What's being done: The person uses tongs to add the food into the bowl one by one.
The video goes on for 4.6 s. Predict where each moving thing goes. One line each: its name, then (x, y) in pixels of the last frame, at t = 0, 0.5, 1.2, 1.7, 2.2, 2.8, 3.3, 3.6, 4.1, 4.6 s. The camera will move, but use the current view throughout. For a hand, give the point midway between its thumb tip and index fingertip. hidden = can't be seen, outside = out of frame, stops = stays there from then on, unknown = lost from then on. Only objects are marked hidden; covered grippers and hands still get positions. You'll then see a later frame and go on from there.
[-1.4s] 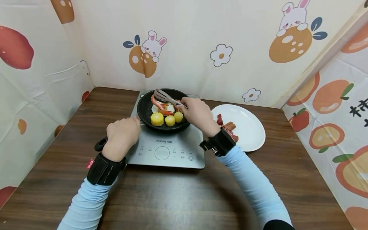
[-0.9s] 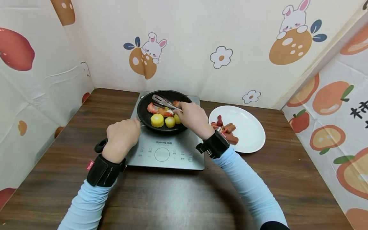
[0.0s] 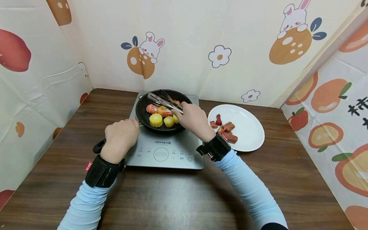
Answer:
metal tongs: (166, 103) (171, 104) (198, 105) (223, 109) (229, 118) (231, 120) (231, 118) (230, 116) (228, 113) (213, 105)
small dark red meat piece: (219, 119) (219, 119) (219, 119) (219, 119) (219, 119) (221, 120) (220, 119) (220, 117) (216, 113) (199, 103)
right hand: (176, 111) (181, 113) (208, 115) (232, 120) (240, 128) (239, 130) (240, 126) (240, 125) (237, 123) (222, 114)

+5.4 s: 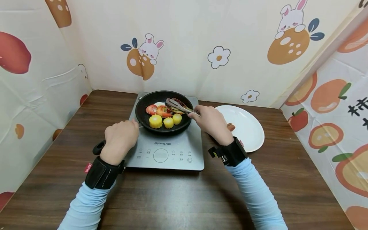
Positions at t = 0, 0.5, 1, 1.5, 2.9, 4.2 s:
metal tongs: (182, 107) (182, 106) (182, 106) (184, 107) (238, 124) (241, 130)
right hand: (191, 115) (191, 115) (192, 115) (195, 117) (247, 134) (251, 142)

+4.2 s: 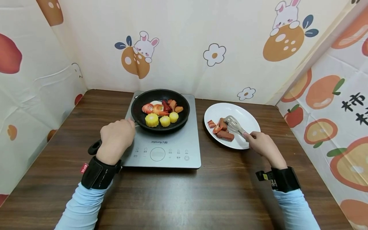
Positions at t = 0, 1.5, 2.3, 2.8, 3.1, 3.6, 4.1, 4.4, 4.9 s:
metal tongs: (237, 128) (233, 114) (197, 97) (169, 98) (166, 101) (165, 101) (165, 102) (168, 104) (179, 116)
brown rib piece: (223, 124) (218, 110) (181, 95) (155, 100) (150, 104) stops
right hand: (247, 140) (242, 126) (207, 107) (180, 106) (175, 109) (176, 111) (176, 112) (180, 114) (190, 126)

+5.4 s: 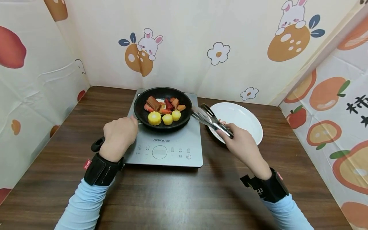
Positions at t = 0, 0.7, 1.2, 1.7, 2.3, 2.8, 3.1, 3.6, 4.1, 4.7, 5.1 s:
metal tongs: (212, 120) (242, 137) (248, 140) (246, 140) (247, 139) (245, 138) (241, 133) (221, 116) (190, 101) (174, 100) (172, 100)
reddish-brown sausage: (231, 135) (231, 135) (231, 135) (231, 135) (231, 134) (229, 131) (226, 126) (203, 108) (173, 94) (160, 98) (161, 99)
right hand: (221, 131) (252, 147) (256, 149) (255, 148) (256, 149) (255, 148) (250, 143) (230, 125) (199, 109) (183, 108) (183, 110)

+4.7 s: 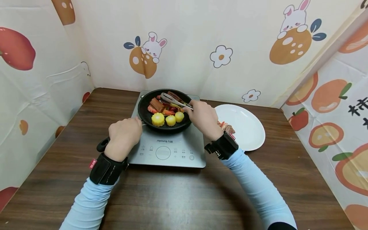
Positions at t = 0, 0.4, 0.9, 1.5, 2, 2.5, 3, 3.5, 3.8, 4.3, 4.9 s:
metal tongs: (177, 102) (176, 102) (176, 102) (178, 103) (190, 105) (217, 109) (234, 122) (232, 131) (232, 131) (233, 131) (239, 129)
right hand: (186, 110) (186, 111) (187, 111) (189, 111) (201, 113) (227, 119) (244, 130) (244, 139) (243, 139) (244, 142) (250, 141)

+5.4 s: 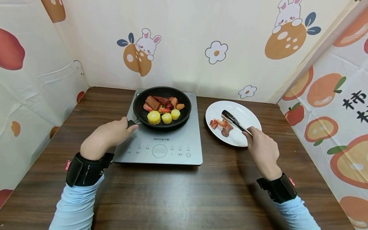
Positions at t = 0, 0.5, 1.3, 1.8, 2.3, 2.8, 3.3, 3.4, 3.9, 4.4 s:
metal tongs: (236, 123) (231, 115) (200, 93) (181, 91) (178, 91) (181, 95) (185, 98) (187, 99) (204, 96) (225, 103)
small orange shrimp: (221, 123) (217, 116) (185, 95) (169, 95) stops
right hand: (247, 135) (243, 127) (211, 104) (191, 99) (188, 99) (190, 102) (194, 104) (196, 105) (213, 103) (234, 112)

